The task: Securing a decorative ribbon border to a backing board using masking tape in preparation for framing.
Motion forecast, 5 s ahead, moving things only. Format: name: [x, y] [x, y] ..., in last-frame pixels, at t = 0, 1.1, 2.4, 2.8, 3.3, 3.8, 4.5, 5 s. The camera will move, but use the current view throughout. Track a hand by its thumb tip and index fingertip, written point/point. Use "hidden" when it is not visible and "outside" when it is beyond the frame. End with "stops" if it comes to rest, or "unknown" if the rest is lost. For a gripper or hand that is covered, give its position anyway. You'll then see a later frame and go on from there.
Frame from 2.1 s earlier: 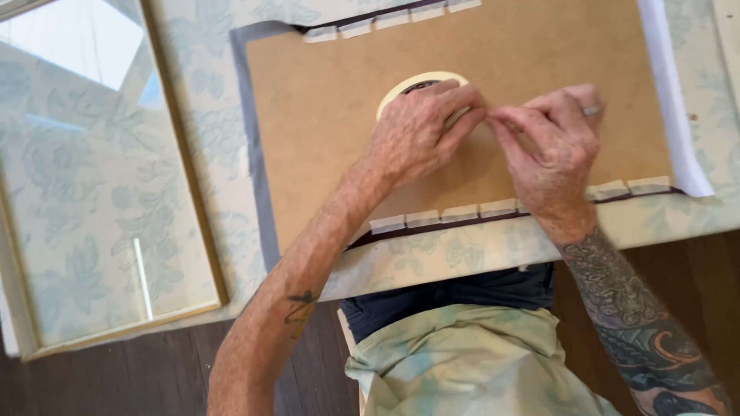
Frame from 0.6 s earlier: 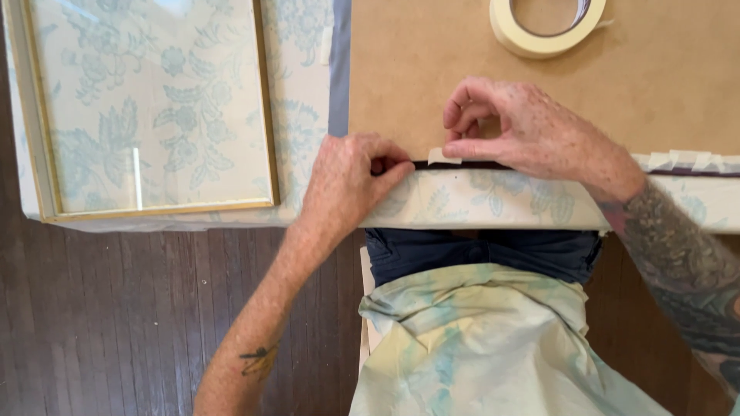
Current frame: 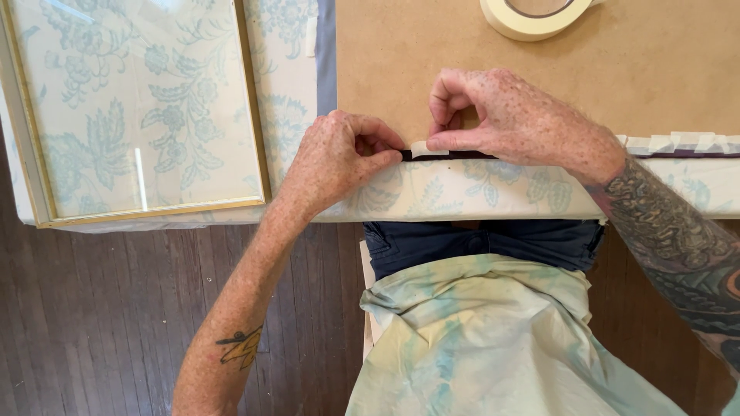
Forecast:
purple and grey ribbon border: [406, 155] [407, 154] [407, 155] [406, 155] [405, 154] [407, 154] [406, 163] [425, 157]
left hand: [393, 157]/[401, 156] [392, 155]/[405, 153] [393, 157]/[405, 156] [392, 157]/[402, 153] [390, 157]/[392, 152] [391, 157]/[393, 151] [428, 169]/[412, 158] [411, 153]/[411, 149]
right hand: [427, 145]/[441, 127] [414, 153]/[433, 130] [440, 148]/[440, 127] [436, 151]/[435, 128] [422, 153]/[432, 128] [421, 155]/[423, 119] [439, 155]/[445, 150] [436, 153]/[454, 148]

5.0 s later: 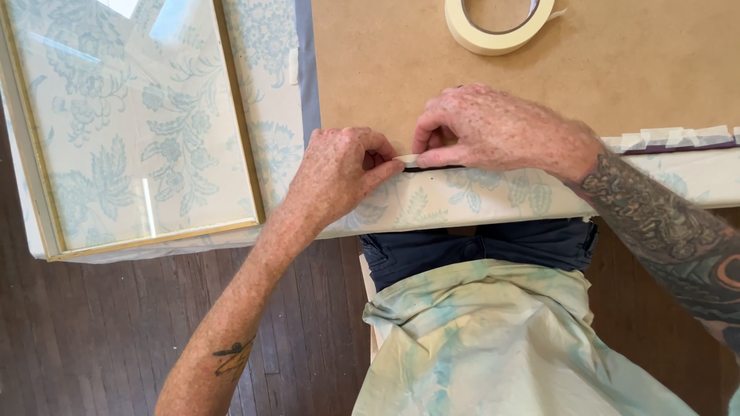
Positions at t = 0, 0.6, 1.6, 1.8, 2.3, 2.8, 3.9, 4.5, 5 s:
purple and grey ribbon border: [406, 169] [402, 168] [400, 170] [402, 169] [372, 182] stops
left hand: [393, 166]/[393, 163] [396, 159]/[385, 163] [398, 163]/[385, 165] [399, 161]/[384, 163] [363, 202]/[346, 177] [317, 181]/[311, 185] [312, 186]/[309, 188] [311, 182]/[316, 174] [315, 186]/[335, 161]

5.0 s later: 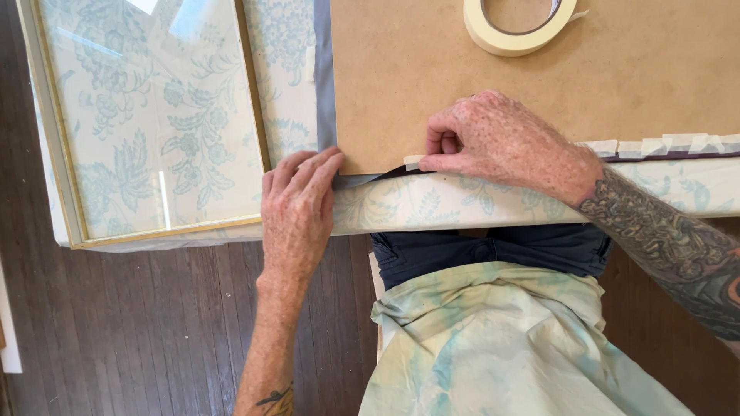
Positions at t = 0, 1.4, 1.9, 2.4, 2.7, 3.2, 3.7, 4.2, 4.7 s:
purple and grey ribbon border: [378, 177] [410, 168] [414, 167] [408, 168] [405, 170] [403, 169] [399, 169] [397, 170] [388, 170]
left hand: [323, 182]/[343, 158] [403, 162]/[408, 154] [405, 165]/[409, 154] [402, 160]/[404, 157] [401, 160]/[400, 152] [397, 159]/[401, 152] [395, 159]/[402, 151] [400, 162]/[398, 145] [403, 165]/[377, 144]
right hand: [427, 166]/[444, 161] [421, 161]/[437, 158] [418, 156]/[444, 157] [421, 160]/[438, 159] [423, 160]/[437, 158] [424, 158]/[436, 156] [425, 158]/[435, 155] [424, 160]/[437, 155] [434, 154]/[437, 132]

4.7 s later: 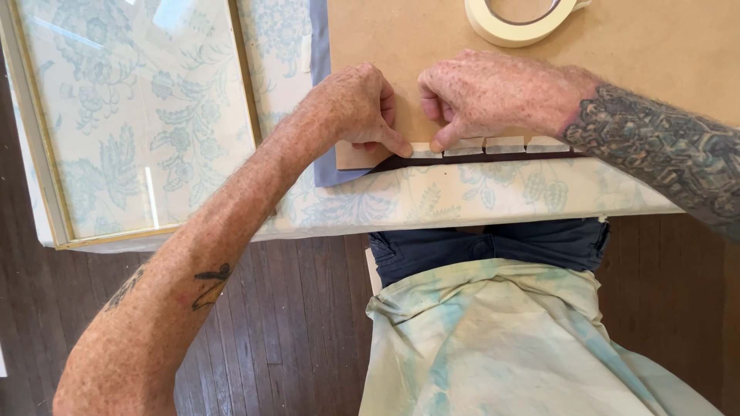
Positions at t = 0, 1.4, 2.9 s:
small strip of masking tape: [424, 150] [422, 153] [471, 148]
left hand: [406, 158]/[381, 137] [399, 151]/[383, 137] [367, 119]/[354, 84]
right hand: [439, 147]/[443, 124] [439, 142]/[453, 143] outside

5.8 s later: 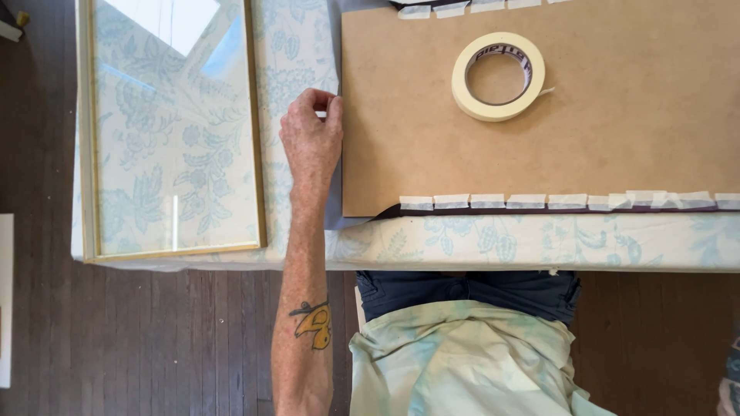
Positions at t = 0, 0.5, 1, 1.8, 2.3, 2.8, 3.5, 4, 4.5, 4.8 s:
small strip of masking tape: hidden hidden hidden hidden hidden hidden hidden [539, 98] [553, 122] [566, 122]
purple and grey ribbon border: [386, 213] [388, 219] [379, 220] [374, 223] [380, 214] [379, 215] [378, 216] [403, 220] stops
brown backing board: [543, 101] [543, 101] [539, 110] [527, 122] [528, 112] stops
left hand: [335, 102]/[333, 103] [354, 235]/[354, 210] [333, 229]/[336, 225] [334, 235]/[332, 227] [331, 214]/[318, 224] [327, 212]/[316, 224] [334, 219]/[336, 219] [484, 143]/[506, 106] [527, 119]/[539, 108] [544, 116]/[544, 113]

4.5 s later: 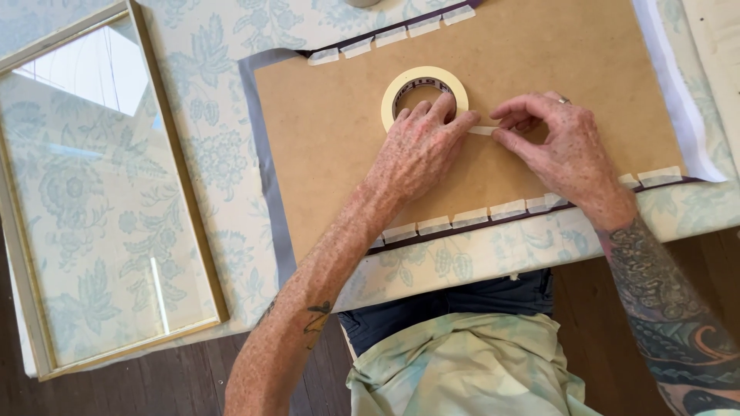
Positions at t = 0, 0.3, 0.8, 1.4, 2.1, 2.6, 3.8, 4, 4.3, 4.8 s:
roll of cream masking tape: [424, 104] [430, 103] [429, 98] [413, 105] [359, 167] stops
small strip of masking tape: [482, 131] [495, 128] [487, 115] [450, 207] [327, 254] [318, 261] [321, 259] stops
purple and grey ribbon border: [373, 251] [373, 251] [373, 251] [373, 251] [343, 250] [336, 251] stops
left hand: [459, 130]/[468, 118] [474, 125]/[473, 122] [478, 113]/[477, 110] [430, 143]/[422, 93] [316, 267]/[316, 264] stops
right hand: [493, 134]/[493, 116] [485, 132]/[494, 119] [486, 117]/[496, 109] [453, 220]/[444, 168] [332, 258]/[316, 236] [318, 261]/[324, 246] [327, 259]/[332, 245] stops

